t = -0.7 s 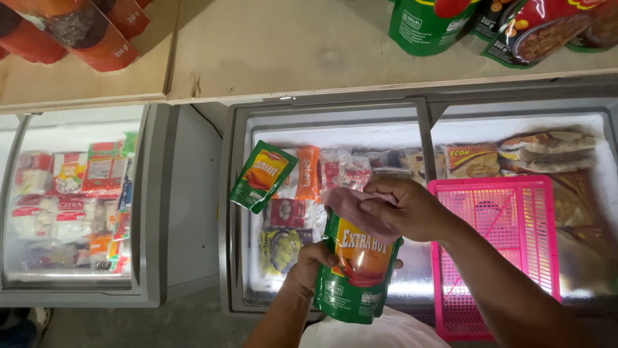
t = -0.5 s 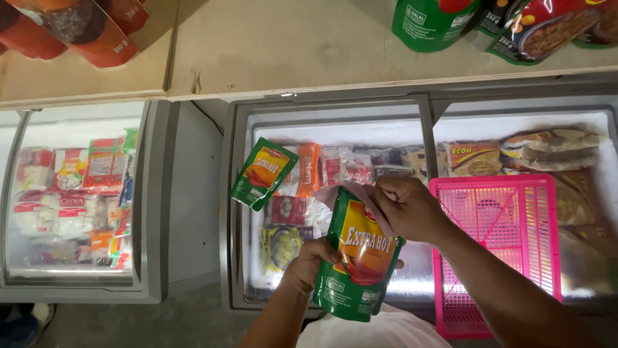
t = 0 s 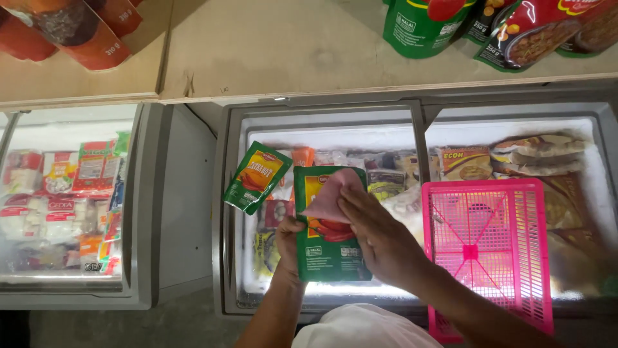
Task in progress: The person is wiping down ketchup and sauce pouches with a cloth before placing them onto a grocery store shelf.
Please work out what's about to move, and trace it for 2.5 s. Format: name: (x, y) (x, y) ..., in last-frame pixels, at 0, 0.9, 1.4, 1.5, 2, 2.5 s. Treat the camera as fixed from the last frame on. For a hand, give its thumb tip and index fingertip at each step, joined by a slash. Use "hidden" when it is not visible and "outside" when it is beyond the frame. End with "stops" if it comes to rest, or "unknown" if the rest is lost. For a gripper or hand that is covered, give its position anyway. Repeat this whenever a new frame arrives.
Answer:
large green Extra Hot sauce pouch: (331, 224) (344, 221) (338, 214) (336, 213) (329, 223) (349, 237)
pink cloth: (333, 196) (396, 254) (403, 255) (404, 254) (396, 232) (385, 151)
left hand: (299, 224)/(326, 203) (316, 220)/(344, 211) (325, 221)/(335, 203) (321, 220)/(332, 202) (308, 217)/(334, 199) (334, 232)/(357, 215)
right hand: (355, 226)/(342, 200) (378, 216)/(380, 239) (384, 225)/(387, 242) (385, 230)/(387, 245) (395, 234)/(402, 243) (392, 164)/(378, 150)

